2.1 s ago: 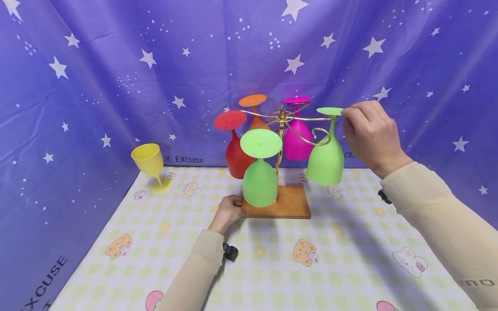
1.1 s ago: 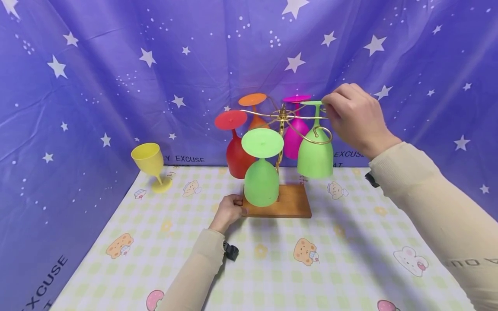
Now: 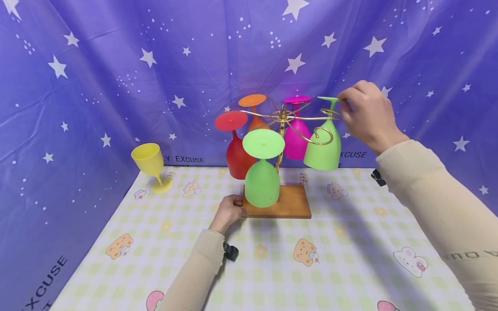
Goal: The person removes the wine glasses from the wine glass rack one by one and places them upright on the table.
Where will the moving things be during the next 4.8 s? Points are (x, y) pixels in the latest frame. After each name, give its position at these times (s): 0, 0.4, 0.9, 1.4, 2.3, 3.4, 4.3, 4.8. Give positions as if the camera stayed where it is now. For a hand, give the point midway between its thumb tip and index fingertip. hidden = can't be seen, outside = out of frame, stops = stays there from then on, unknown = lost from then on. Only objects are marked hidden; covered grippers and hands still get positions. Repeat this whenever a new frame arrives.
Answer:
green plastic wine glass: (324, 140) (334, 145) (336, 163) (322, 185) (297, 203) (270, 213) (238, 202) (218, 184)
left hand: (251, 207) (250, 208) (251, 207) (252, 206) (265, 214) (261, 218) (233, 202) (212, 184)
right hand: (350, 98) (364, 104) (373, 125) (363, 154) (340, 183) (314, 206) stops

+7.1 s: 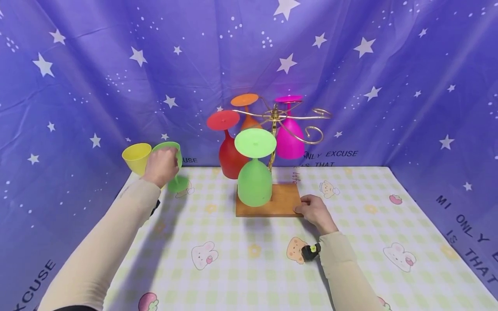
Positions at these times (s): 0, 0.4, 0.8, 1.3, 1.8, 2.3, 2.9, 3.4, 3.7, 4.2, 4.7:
left hand: (179, 161) (180, 160) (181, 153) (197, 160) (215, 180) (232, 197) (240, 204) (245, 204) stops

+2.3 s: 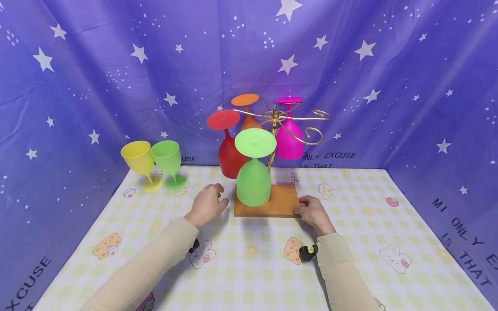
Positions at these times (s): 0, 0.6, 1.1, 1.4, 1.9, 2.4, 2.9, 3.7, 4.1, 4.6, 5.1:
magenta plastic wine glass: (289, 135) (289, 135) (289, 135) (289, 135) (289, 135) (289, 135) (289, 135) (289, 135) (289, 134) (295, 134) (304, 137)
left hand: (230, 196) (239, 203) (244, 204) stops
right hand: (303, 206) (303, 206) (303, 206) (303, 206) (303, 206) (303, 205) (319, 165) (311, 108) (309, 105) (316, 102) (325, 99)

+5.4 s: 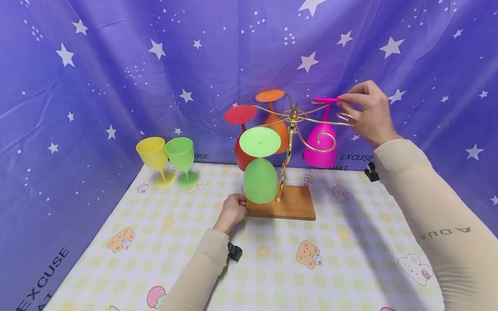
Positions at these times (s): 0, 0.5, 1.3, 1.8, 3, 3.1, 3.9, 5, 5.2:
magenta plastic wine glass: (321, 140) (325, 138) (312, 132) (307, 137) (341, 139) (343, 141) (334, 182) (307, 210) (302, 213)
left hand: (254, 206) (254, 205) (254, 205) (254, 205) (255, 205) (255, 206) (255, 206) (273, 221) (283, 232)
right hand: (347, 99) (346, 94) (325, 89) (321, 98) (375, 102) (379, 105) (376, 153) (352, 195) (348, 197)

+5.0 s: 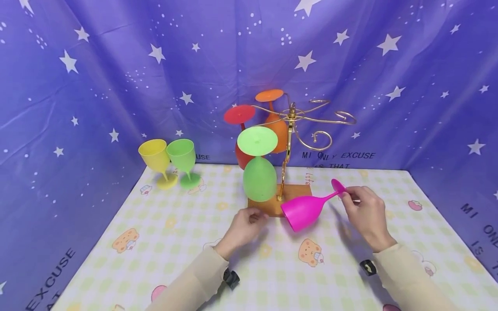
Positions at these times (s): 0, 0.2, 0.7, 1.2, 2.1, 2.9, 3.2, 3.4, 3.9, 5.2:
magenta plastic wine glass: (308, 208) (303, 212) (297, 217) (287, 219) (263, 215) (216, 195) (198, 187) (189, 182) (169, 176) (162, 177)
left hand: (273, 219) (284, 230) (286, 236) (281, 236) (253, 223) (207, 198) (193, 188) (187, 182) (168, 173) (172, 173)
right hand: (352, 193) (347, 195) (341, 203) (331, 209) (324, 203) (320, 201) (318, 202) stops

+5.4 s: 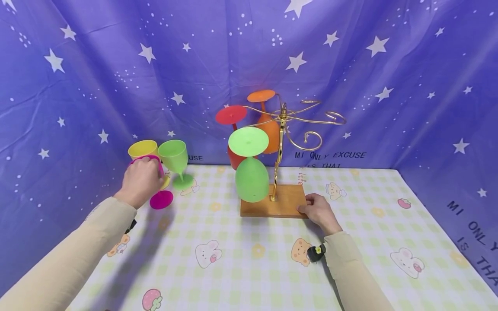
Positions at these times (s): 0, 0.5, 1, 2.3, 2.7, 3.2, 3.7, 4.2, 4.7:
green plastic wine glass: (251, 169) (251, 169) (251, 169) (251, 171) (247, 174) (245, 169) (252, 166) (269, 170) (274, 192)
left hand: (161, 174) (166, 170) (198, 162) (253, 150) (249, 141) (246, 131) (257, 127) (271, 128) (274, 155)

